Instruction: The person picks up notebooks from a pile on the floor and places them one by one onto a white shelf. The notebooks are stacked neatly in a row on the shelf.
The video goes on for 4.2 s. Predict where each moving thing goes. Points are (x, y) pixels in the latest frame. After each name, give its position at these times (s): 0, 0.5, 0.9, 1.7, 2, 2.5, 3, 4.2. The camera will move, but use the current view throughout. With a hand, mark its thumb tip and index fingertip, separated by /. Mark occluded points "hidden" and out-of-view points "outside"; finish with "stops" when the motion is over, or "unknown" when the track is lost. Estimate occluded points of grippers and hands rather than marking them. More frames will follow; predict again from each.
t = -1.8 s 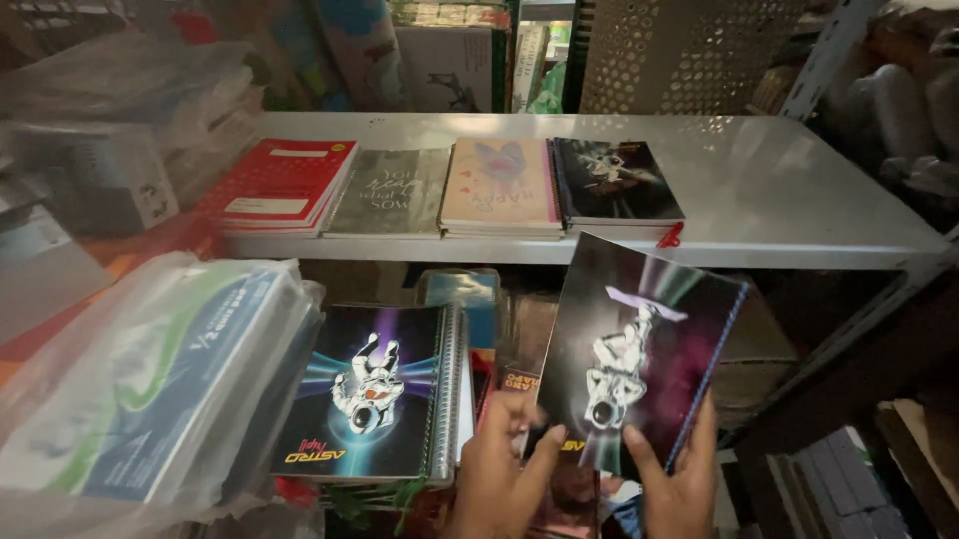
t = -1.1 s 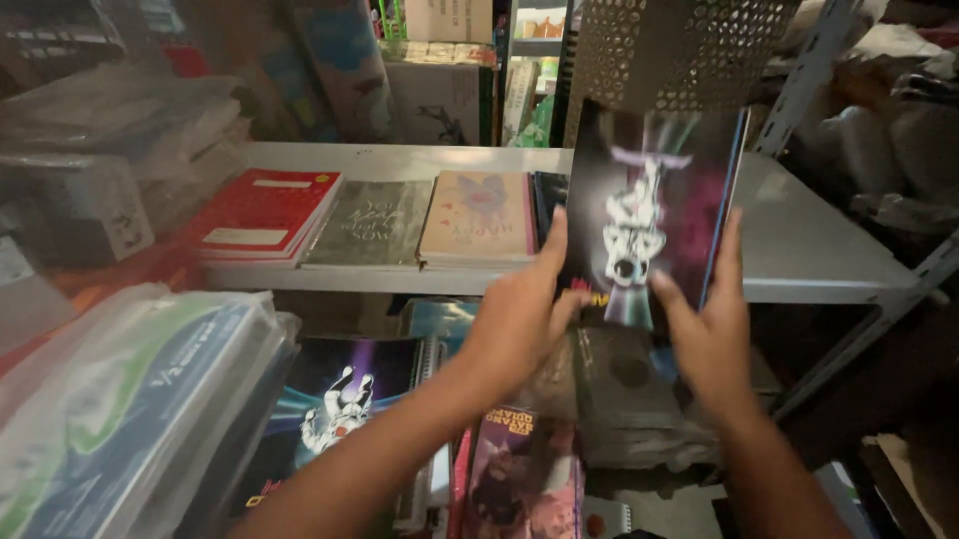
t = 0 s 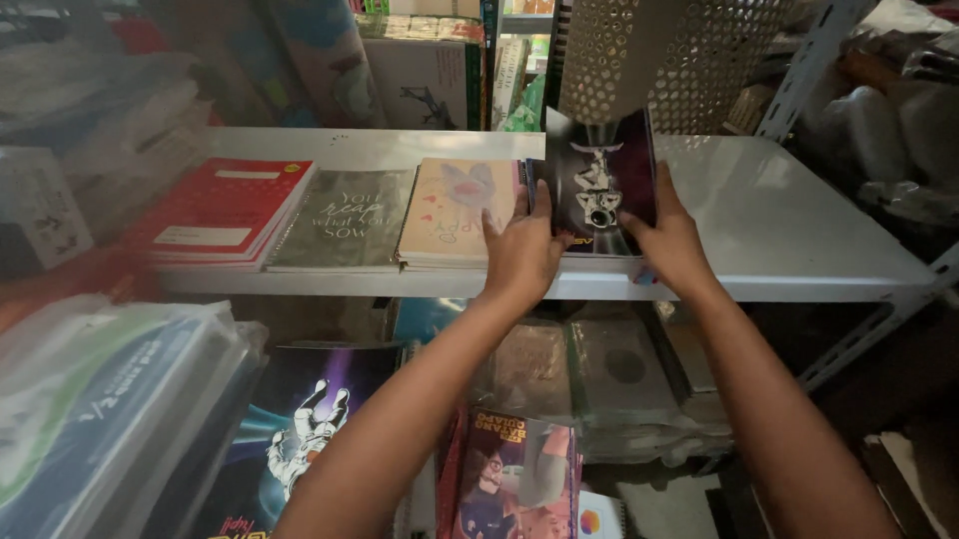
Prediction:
black and magenta astronaut notebook: (601, 180) (585, 197) (577, 196) (559, 187) (555, 188) (546, 187) (548, 187) (538, 195)
left hand: (570, 236)/(539, 179) (572, 236)/(548, 204) (571, 235)/(547, 207) (568, 234)/(553, 201) (566, 236)/(546, 210) stops
right hand: (623, 216)/(665, 152) (624, 217)/(645, 180) (624, 212)/(647, 183) (653, 205)/(664, 174) (641, 211)/(655, 183) (640, 201)/(652, 180) (649, 198)/(665, 172) (635, 202)/(643, 188)

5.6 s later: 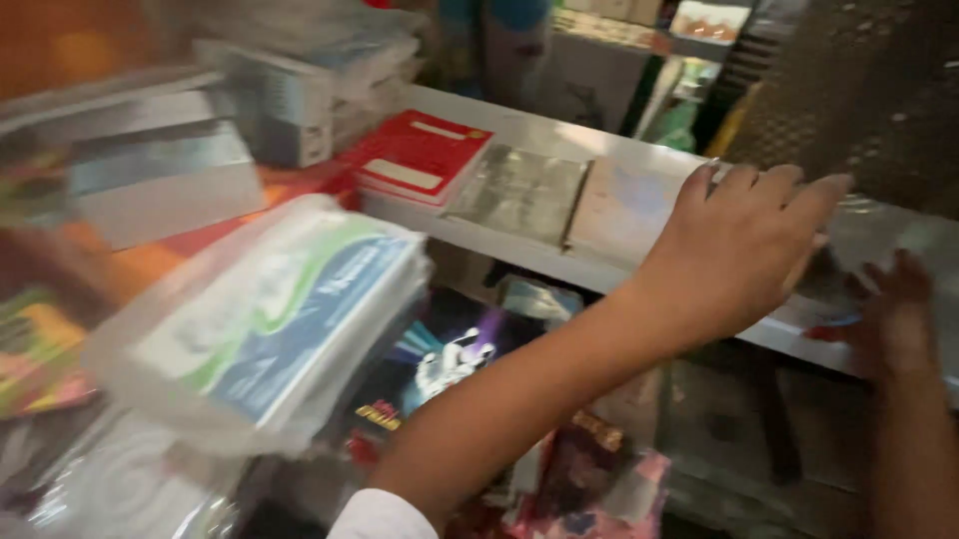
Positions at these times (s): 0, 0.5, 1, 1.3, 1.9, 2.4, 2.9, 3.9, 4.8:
astronaut notebook with purple and teal rays: (442, 364) (464, 384) (478, 425) (565, 474) (740, 321) (824, 274) (794, 254) (780, 242) (782, 237)
left hand: (795, 231)/(819, 173) (552, 493)/(527, 395) (497, 507)/(518, 471) outside/(568, 533) (760, 435)/(801, 394) (784, 354)/(838, 324) (759, 307)/(797, 279) (729, 284)/(749, 260) (732, 275)/(754, 254)
right hand: (896, 249)/(896, 233) (814, 332)/(862, 329) (618, 356)/(600, 346) (623, 388)/(595, 378) (902, 365)/(886, 331) (943, 342)/(949, 311) (874, 328)/(898, 305) (844, 331)/(873, 305) (824, 329)/(877, 297)

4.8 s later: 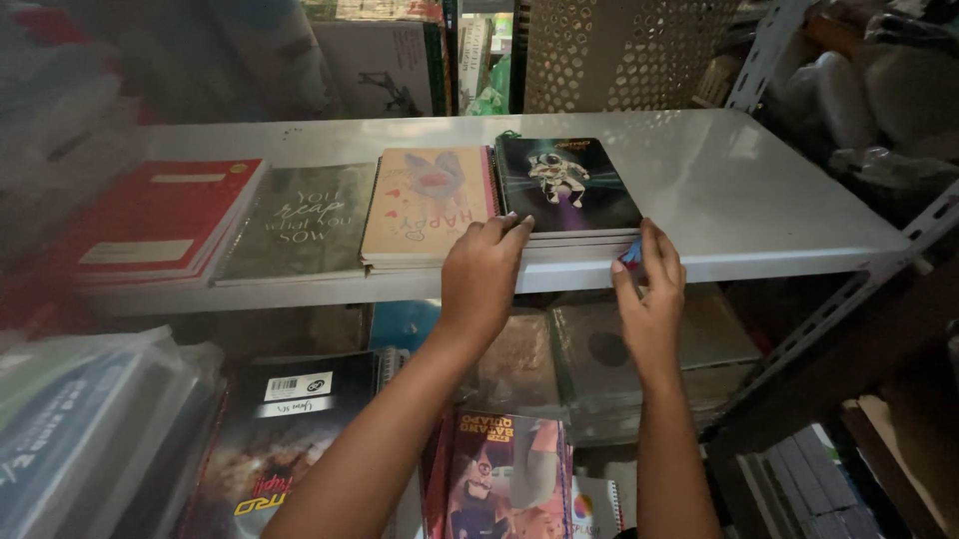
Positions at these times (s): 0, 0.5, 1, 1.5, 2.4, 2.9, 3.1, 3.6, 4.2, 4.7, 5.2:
dark astronaut notebook with red yarn: (282, 449) (282, 449) (282, 449) (316, 471) (338, 524) (448, 533) (464, 476) (578, 312) (831, 187) (573, 132) (555, 176)
left hand: (514, 248)/(527, 220) (514, 252)/(527, 218) (523, 252)/(525, 235) outside/(272, 478) unknown
right hand: (617, 266)/(647, 221) (616, 266)/(647, 221) (613, 289)/(661, 246) (401, 470)/(391, 407) outside/(367, 520) outside/(457, 451) outside/(508, 437) (660, 468)/(704, 359) (780, 354)/(874, 297) (687, 284)/(724, 234) (651, 276)/(678, 233)

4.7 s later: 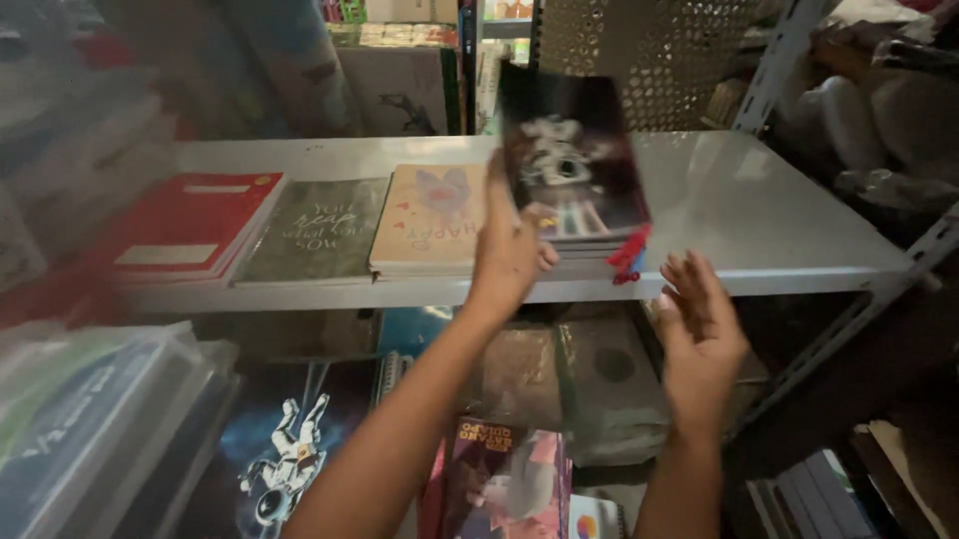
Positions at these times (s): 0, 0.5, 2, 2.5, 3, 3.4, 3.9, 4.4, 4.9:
dark astronaut notebook with red yarn: (569, 157) (553, 197) (573, 205) (572, 206) (572, 207) (543, 220) stops
left hand: (534, 221)/(501, 156) (529, 225)/(497, 189) (547, 258)/(526, 239) (540, 259)/(525, 250) (539, 260)/(526, 251) (558, 234)/(480, 116) (330, 465)/(85, 459) outside/(168, 537) outside/(205, 511)
right hand: (667, 302)/(702, 256) (636, 294)/(662, 254) (612, 298)/(659, 250) (611, 299)/(659, 250) (612, 303)/(660, 251) (696, 327)/(791, 332) (590, 523)/(738, 537) outside/(325, 514) outside/(309, 475)

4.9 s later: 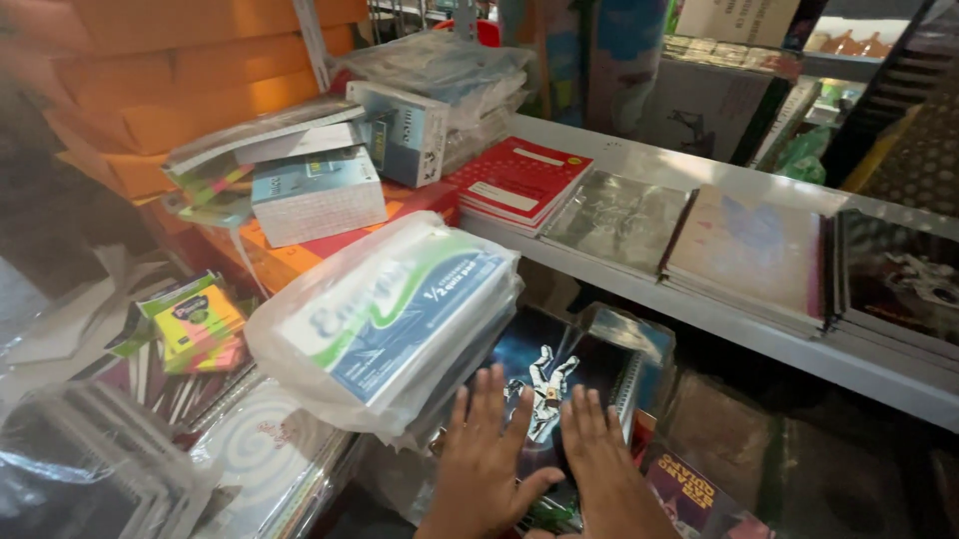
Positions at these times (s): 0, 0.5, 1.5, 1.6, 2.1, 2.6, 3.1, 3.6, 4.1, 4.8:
blue astronaut notebook with green yarn: (547, 397) (549, 393) (546, 400) (548, 400) (549, 408) (564, 420) (588, 437) (627, 481) (730, 471) (934, 342)
left hand: (556, 465)/(523, 384) (562, 466)/(537, 398) (568, 479)/(533, 409) (571, 483)/(534, 411) (579, 490)/(542, 420) (597, 504)/(558, 434) (615, 524)/(579, 451) (596, 536)/(611, 499) outside/(606, 491) (822, 388)/(773, 305)
right hand: (533, 508)/(575, 404) (534, 506)/(547, 415) (545, 511)/(550, 426) (547, 514)/(552, 429) (555, 524)/(558, 438) (589, 499)/(575, 448) (610, 521)/(598, 471) unknown

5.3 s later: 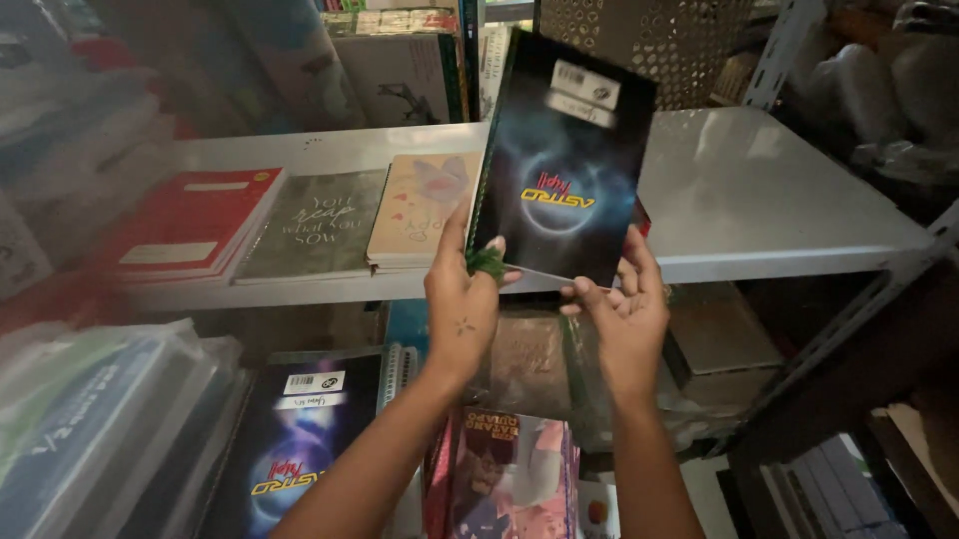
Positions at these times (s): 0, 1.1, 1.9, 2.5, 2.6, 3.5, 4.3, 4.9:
blue astronaut notebook with green yarn: (563, 162) (626, 177) (565, 186) (571, 187) stops
left hand: (491, 257)/(475, 198) (570, 257)/(564, 196) (517, 194)/(518, 215) (521, 244)/(508, 231) (526, 241)/(510, 227) (532, 240)/(507, 207) (524, 244)/(512, 204) (529, 247)/(516, 200)
right hand: (582, 282)/(628, 230) (691, 263)/(685, 247) (612, 280)/(651, 230) (616, 281)/(648, 232) (617, 280)/(649, 230) (613, 268)/(664, 224) (615, 271)/(660, 226) (656, 267)/(682, 235)

